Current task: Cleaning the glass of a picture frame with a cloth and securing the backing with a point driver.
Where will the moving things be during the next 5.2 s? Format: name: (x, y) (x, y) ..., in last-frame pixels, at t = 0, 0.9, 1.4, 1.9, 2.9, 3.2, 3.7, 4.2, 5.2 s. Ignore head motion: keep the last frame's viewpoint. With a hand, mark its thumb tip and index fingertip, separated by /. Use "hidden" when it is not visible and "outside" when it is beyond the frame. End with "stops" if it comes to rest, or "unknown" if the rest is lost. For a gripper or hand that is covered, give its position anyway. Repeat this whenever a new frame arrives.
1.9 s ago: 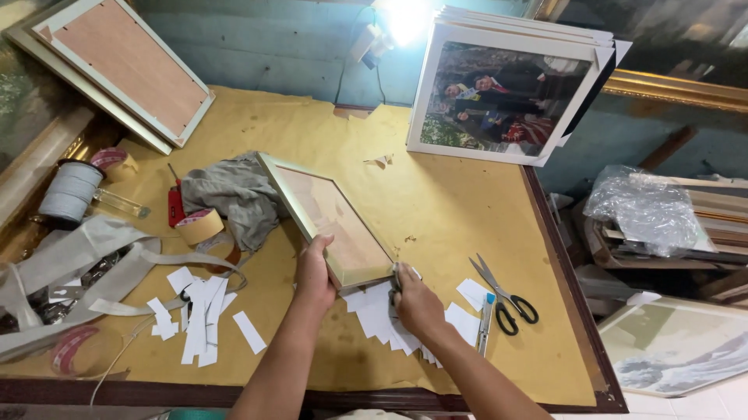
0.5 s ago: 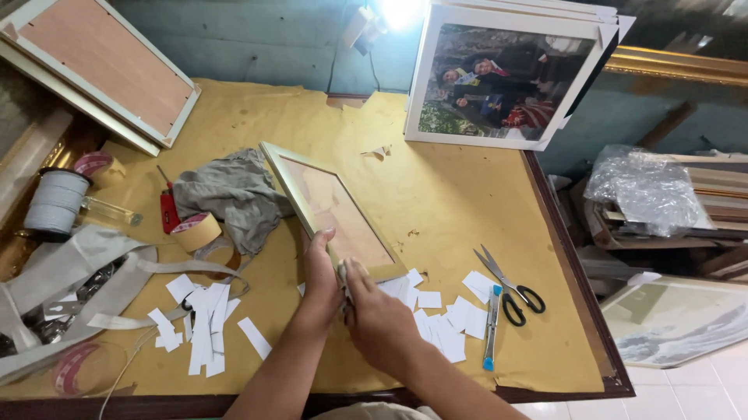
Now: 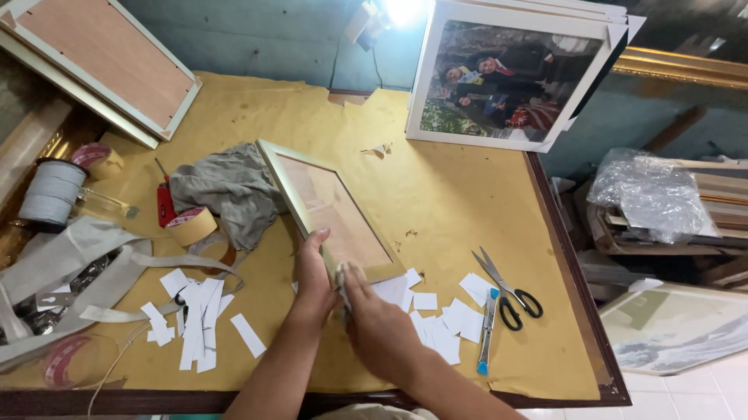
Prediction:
gold picture frame: (331, 212) (335, 193) (346, 211) (354, 216) (353, 208) (343, 214) (385, 252) (370, 255) (351, 226)
small grey wiping cloth: (342, 286) (363, 245) (331, 248) (304, 245) (446, 199) (432, 234) (432, 179) (428, 173) (378, 210)
left hand: (326, 230)/(329, 231) (328, 231)/(338, 227) (300, 230)/(329, 242) (295, 240)/(315, 232) (213, 229)/(283, 206) (303, 225)/(309, 228) (309, 238)/(342, 238) (297, 240)/(329, 245) (271, 235)/(315, 219)
right hand: (348, 314)/(345, 266) (336, 275)/(340, 236) (319, 286)/(308, 264) (287, 310)/(288, 246) (424, 194)/(428, 200) (428, 239)/(419, 236) (393, 179)/(423, 163) (398, 174)/(430, 154) (332, 246)/(355, 199)

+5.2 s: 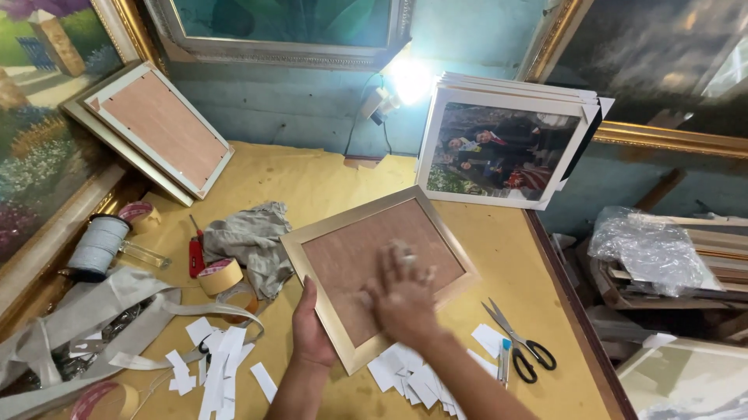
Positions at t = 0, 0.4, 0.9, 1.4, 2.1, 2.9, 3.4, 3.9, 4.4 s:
gold picture frame: (378, 271) (368, 269) (386, 266) (402, 271) (408, 290) (376, 265) (370, 260) (366, 257) (413, 289)
small grey wiping cloth: (402, 255) (449, 248) (464, 250) (462, 244) (406, 215) (329, 212) (326, 234) (365, 255) (392, 248)
left hand: (309, 277)/(345, 264) (301, 275)/(338, 260) (316, 269)/(340, 262) (332, 273)/(365, 261) (325, 277)/(363, 274) (300, 249)/(341, 245) (299, 246)/(339, 245) (302, 250)/(334, 250) (346, 264)/(378, 263)
right hand: (361, 288)/(382, 246) (420, 255)/(435, 235) (445, 265)/(445, 242) (432, 258)/(446, 236) (380, 234)/(394, 207) (313, 255)/(321, 206) (332, 262)/(344, 229) (328, 300)/(347, 295) (365, 285)/(381, 245)

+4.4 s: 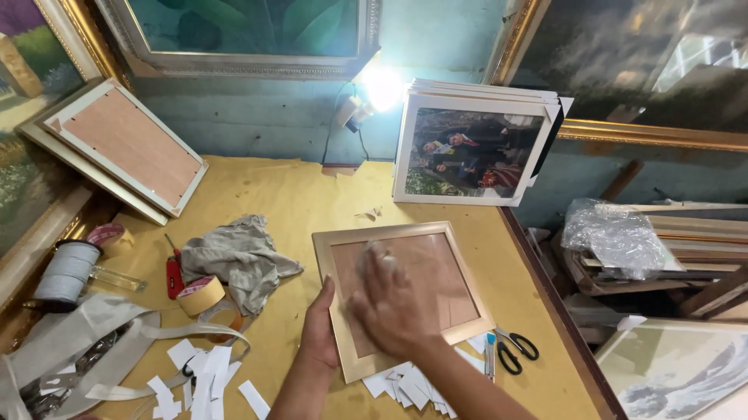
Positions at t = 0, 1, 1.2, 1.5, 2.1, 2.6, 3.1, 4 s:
gold picture frame: (400, 294) (387, 280) (343, 281) (383, 273) (319, 271) (376, 276) (375, 279) (375, 282)
small grey wiping cloth: (376, 255) (328, 271) (408, 235) (330, 278) (493, 305) (511, 317) stops
left hand: (333, 275)/(364, 271) (300, 273)/(329, 262) (267, 285)/(297, 282) (301, 263)/(333, 267) (238, 277)/(249, 269) (306, 249)/(316, 250) (281, 243)/(267, 244) (420, 263)/(399, 254)
right hand: (353, 294)/(366, 253) (309, 331)/(312, 275) (386, 264)/(400, 227) (312, 334)/(314, 282) (493, 310)/(497, 289) (469, 242)/(449, 250) (461, 257)/(444, 253) (430, 354)/(428, 339)

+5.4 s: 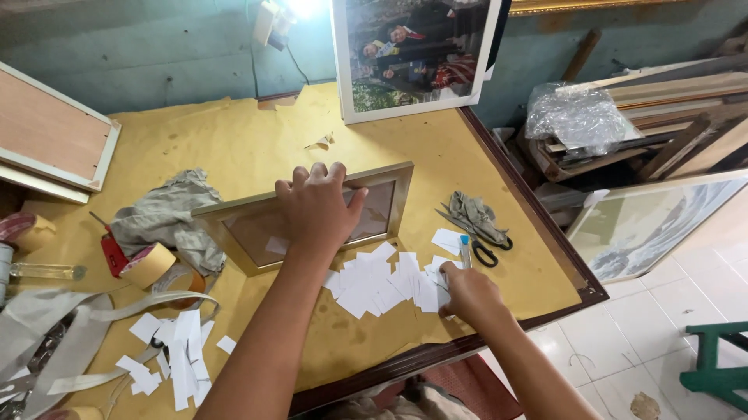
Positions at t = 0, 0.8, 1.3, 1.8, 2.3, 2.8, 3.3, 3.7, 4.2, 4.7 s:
gold picture frame: (310, 219) (325, 219) (336, 216) (343, 204) (329, 203) (316, 205) (320, 211) (325, 210) (319, 229) (336, 249)
blue and metal stapler: (466, 253) (466, 253) (466, 253) (466, 253) (466, 253) (466, 253) (466, 253) (466, 253) (485, 249) (460, 220)
white paper piece: (448, 241) (428, 225) (408, 188) (393, 183) (393, 174) (397, 173) (395, 184) (401, 186) (408, 203) (426, 251)
left hand: (363, 190)/(339, 176) (383, 188)/(348, 181) (407, 189)/(406, 178) (418, 175)/(407, 169) (408, 165)/(395, 161) (406, 164)/(393, 165) (413, 175)/(398, 171) (421, 172)/(419, 169) (423, 195)/(422, 188) (427, 248)/(436, 229)
right hand: (441, 317)/(442, 274) (444, 222)/(438, 213) (435, 186)/(437, 179) (416, 178)/(423, 172) (448, 173)/(446, 175) (415, 192)/(431, 158) (419, 177)/(413, 171) (431, 204)/(432, 184) (479, 235)/(480, 225) (455, 223)/(446, 207)

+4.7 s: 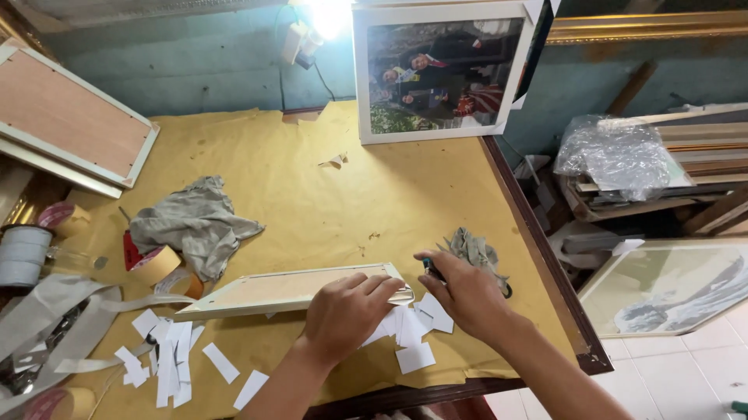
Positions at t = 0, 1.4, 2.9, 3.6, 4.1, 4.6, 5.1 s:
gold picture frame: (294, 292) (295, 297) (298, 247) (304, 238) (305, 236) (306, 240) (298, 256)
blue and metal stapler: (435, 272) (418, 308) (426, 251) (397, 222) (405, 181) (445, 184) (487, 243)
white paper piece: (401, 295) (396, 315) (388, 230) (384, 215) (386, 206) (389, 214) (391, 256)
left hand: (390, 300)/(397, 285) (388, 307)/(395, 302) (382, 231)/(370, 225) (378, 210)/(367, 203) (381, 212)/(379, 197) (378, 215)/(380, 209) (383, 249)/(385, 240)
right hand: (423, 277)/(420, 257) (401, 308)/(398, 290) (397, 224)/(401, 221) (406, 231)/(386, 202) (388, 217)/(384, 198) (386, 224)/(386, 207) (422, 200)/(406, 223)

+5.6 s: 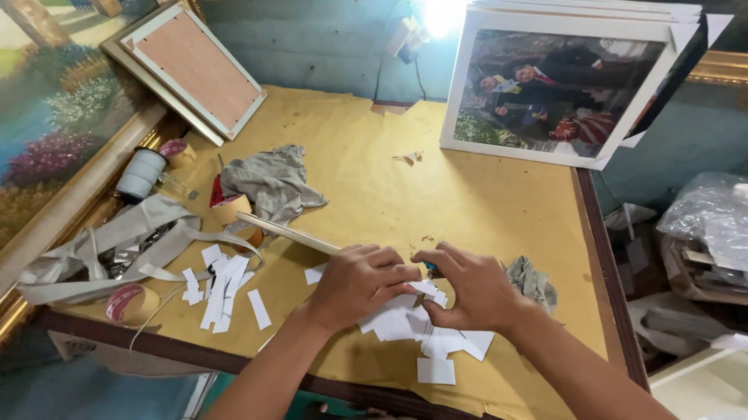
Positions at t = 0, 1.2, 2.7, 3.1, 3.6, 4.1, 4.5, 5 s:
gold picture frame: (333, 253) (330, 259) (357, 197) (355, 188) (350, 189) (356, 192) stops
blue and metal stapler: (435, 272) (434, 282) (477, 314) (457, 296) (438, 291) (473, 255) (468, 236) (468, 227)
white paper piece: (423, 288) (421, 294) (388, 254) (390, 249) (383, 249) (392, 253) hidden hidden
white paper piece: hidden hidden hidden hidden (424, 298) (445, 207) (449, 183) (448, 180)
left hand: (416, 288)/(419, 277) (409, 295)/(409, 283) (384, 183)/(361, 164) (400, 167)/(372, 145) (393, 166)/(364, 148) (387, 176)/(385, 133) (422, 215)/(422, 185) (447, 192)/(433, 174)
right hand: (425, 306)/(415, 255) (411, 299)/(411, 270) (465, 269)/(471, 266) (432, 302)/(447, 288) (422, 300)/(424, 290) (457, 209)/(465, 215) (461, 197)/(461, 199) (458, 194)/(462, 196)

